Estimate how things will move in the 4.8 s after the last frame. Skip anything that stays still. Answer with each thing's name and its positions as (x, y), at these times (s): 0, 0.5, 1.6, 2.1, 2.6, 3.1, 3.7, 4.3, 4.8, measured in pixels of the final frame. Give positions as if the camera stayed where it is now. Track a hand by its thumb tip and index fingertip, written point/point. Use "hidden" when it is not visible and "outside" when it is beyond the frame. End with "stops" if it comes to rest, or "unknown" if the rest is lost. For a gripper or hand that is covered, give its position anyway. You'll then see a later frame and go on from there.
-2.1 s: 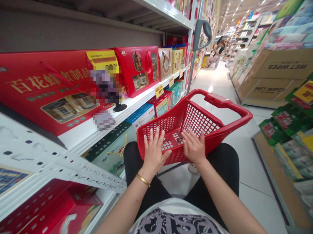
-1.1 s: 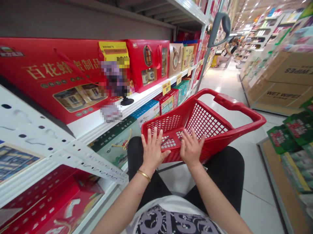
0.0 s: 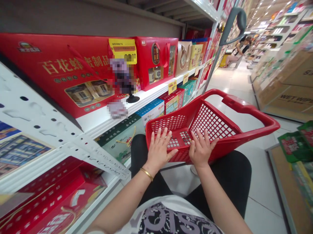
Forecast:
left hand: (176, 149)/(171, 132) (172, 145)/(173, 133) (187, 144)/(186, 133) (187, 145)/(186, 133) (189, 146)/(188, 134) (186, 145)/(187, 133) stops
right hand: (193, 141)/(192, 132) (194, 142)/(193, 134) (195, 141)/(192, 133) (193, 142)/(191, 132) (197, 140)/(195, 132) (203, 139)/(201, 131) (197, 142)/(194, 133) (192, 145)/(190, 139) (190, 144)/(188, 135)

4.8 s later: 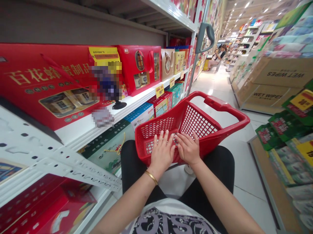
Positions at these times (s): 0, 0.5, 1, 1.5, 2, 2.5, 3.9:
left hand: (174, 146)/(174, 134) (174, 146)/(173, 134) (175, 146)/(174, 134) (175, 146)/(174, 135) (175, 146)/(174, 135) (173, 146)/(172, 134) (156, 144)/(155, 133)
right hand: (178, 144)/(175, 136) (177, 145)/(174, 140) (189, 139)/(186, 133) (207, 134)/(205, 126) (214, 132)/(214, 124) (192, 141)/(189, 134) (162, 152)/(159, 149)

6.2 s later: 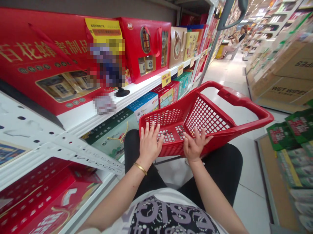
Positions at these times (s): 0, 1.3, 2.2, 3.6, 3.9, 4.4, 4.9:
left hand: (162, 136)/(159, 125) (163, 137)/(162, 125) (187, 142)/(181, 127) (154, 133)/(151, 122) (154, 133)/(151, 123) (154, 133)/(151, 123) (169, 140)/(169, 130)
right hand: (184, 139)/(183, 134) (201, 137)/(204, 129) (197, 134)/(196, 127) (160, 141)/(156, 135) (186, 136)/(184, 131) (164, 143)/(162, 140) (204, 129)/(207, 134)

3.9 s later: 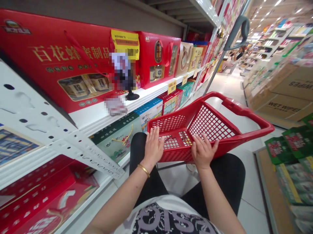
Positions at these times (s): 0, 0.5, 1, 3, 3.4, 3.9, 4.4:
red plastic shopping cart: (202, 129) (202, 129) (201, 132) (210, 140) (207, 134) (202, 132) (197, 131)
left hand: (162, 138)/(159, 127) (161, 137)/(159, 127) (176, 145)/(176, 135) (163, 125)/(163, 122) (168, 121)/(168, 118) (196, 134)/(198, 128) (207, 136)/(207, 132)
right hand: (192, 143)/(191, 137) (171, 148)/(169, 145) (210, 137)/(213, 142) (208, 148)/(207, 146) (240, 142)/(243, 141) (232, 153)/(233, 147) (231, 147)/(232, 147)

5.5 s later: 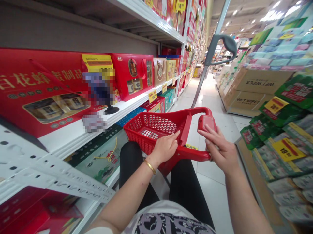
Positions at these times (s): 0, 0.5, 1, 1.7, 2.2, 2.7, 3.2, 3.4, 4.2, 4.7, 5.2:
red plastic shopping cart: (171, 135) (168, 136) (169, 134) (168, 133) (169, 131) (175, 132) (178, 131) (178, 131) (175, 130) stops
left hand: (176, 141)/(181, 132) (179, 143)/(181, 132) (180, 144)/(181, 132) (209, 162)/(194, 131) (216, 166)/(202, 144) (203, 170)/(196, 152) (162, 144)/(169, 133) (168, 140)/(167, 125) (159, 143)/(158, 127) (155, 139)/(154, 125) (152, 140)/(152, 132)
right hand: (209, 142)/(202, 133) (203, 143)/(193, 133) (201, 155)/(188, 141) (209, 154)/(199, 139) (207, 135)/(197, 127) (210, 121)/(203, 116) (191, 136)/(189, 129) (188, 132)/(186, 126) (177, 133)/(176, 127) (168, 136)/(165, 122) (173, 133)/(173, 127)

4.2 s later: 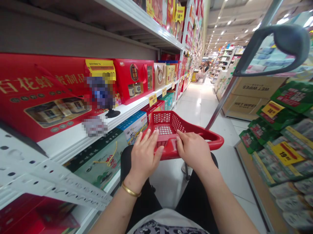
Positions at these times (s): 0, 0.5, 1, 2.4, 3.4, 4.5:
red plastic shopping cart: (177, 135) (175, 136) (175, 136) (173, 134) (171, 135) (170, 134)
left hand: (161, 147)/(161, 131) (157, 143)/(156, 129) (154, 144)/(154, 137) (157, 139)/(157, 124) (159, 139)/(158, 124) (160, 140)/(159, 124)
right hand: (179, 138)/(177, 132) (170, 141)/(167, 126) (175, 137)/(175, 131) (162, 143)/(160, 135) (172, 141)/(168, 134) (165, 142)/(164, 137)

